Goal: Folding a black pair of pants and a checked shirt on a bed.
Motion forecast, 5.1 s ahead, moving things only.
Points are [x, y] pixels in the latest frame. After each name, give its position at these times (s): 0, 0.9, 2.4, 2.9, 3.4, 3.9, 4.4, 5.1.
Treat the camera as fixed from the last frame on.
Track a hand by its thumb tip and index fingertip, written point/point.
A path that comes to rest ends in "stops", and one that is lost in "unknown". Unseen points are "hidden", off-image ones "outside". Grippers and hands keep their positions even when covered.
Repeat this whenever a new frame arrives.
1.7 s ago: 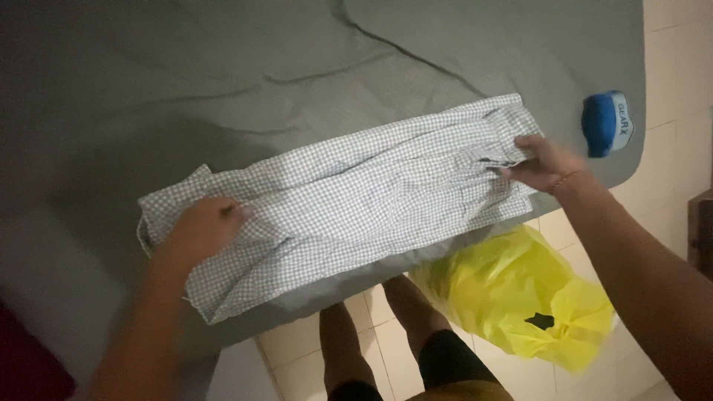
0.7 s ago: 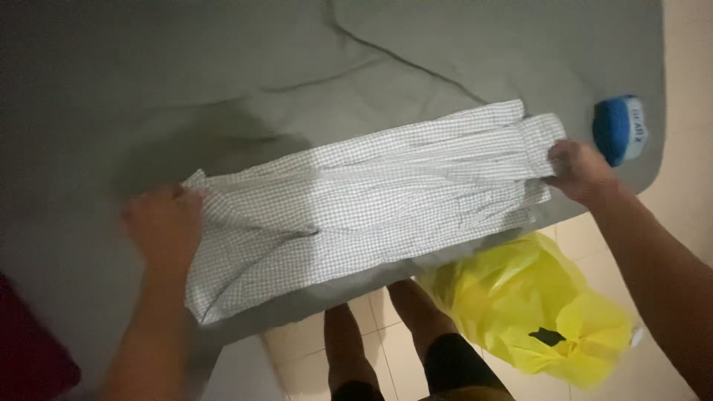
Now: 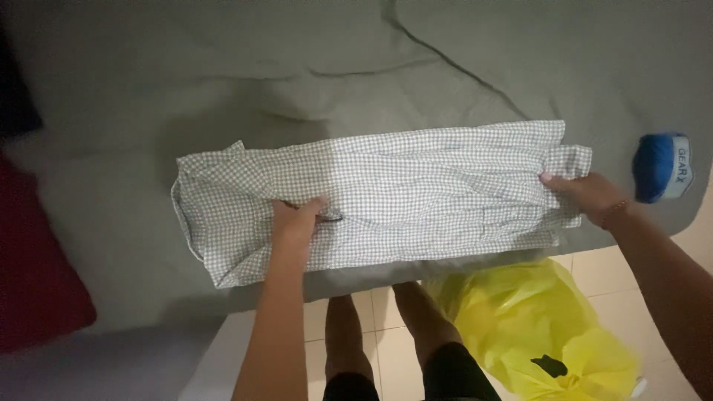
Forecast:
grey and white checked shirt: [379, 200] [382, 199] [342, 209] [305, 219] [307, 216] stops
left hand: [319, 195]/[287, 187] [429, 234]/[414, 202] [385, 256]/[405, 249] [250, 175]/[231, 177] [261, 212]/[254, 206] [244, 220]/[241, 217] [266, 217]/[268, 198] [257, 202]/[240, 193]
right hand: [544, 174]/[551, 177] [546, 191]/[540, 184] [423, 190]/[413, 201] [379, 202]/[376, 200] [378, 202]/[391, 187] [378, 199]/[382, 188] stops

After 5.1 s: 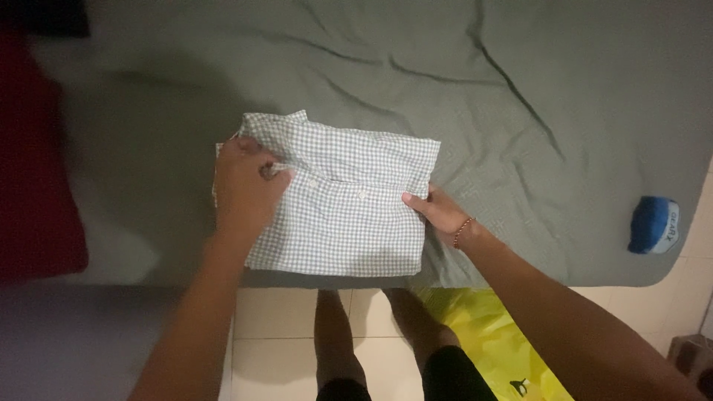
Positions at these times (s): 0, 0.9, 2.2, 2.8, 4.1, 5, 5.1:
grey and white checked shirt: [330, 195] [332, 194] [332, 192] [344, 198] [351, 175] [365, 207] [361, 213]
left hand: [288, 176]/[272, 164] [298, 177]/[294, 170] [274, 120]/[268, 110] [351, 202]/[322, 192] [322, 245]/[317, 242] [358, 270]/[371, 261] [333, 282]/[362, 260]
right hand: [404, 196]/[401, 187] [407, 194]/[404, 184] [412, 192]/[404, 192] [412, 197]/[408, 179] [416, 209]/[424, 210] [413, 191]/[388, 210] [406, 199]/[380, 214]

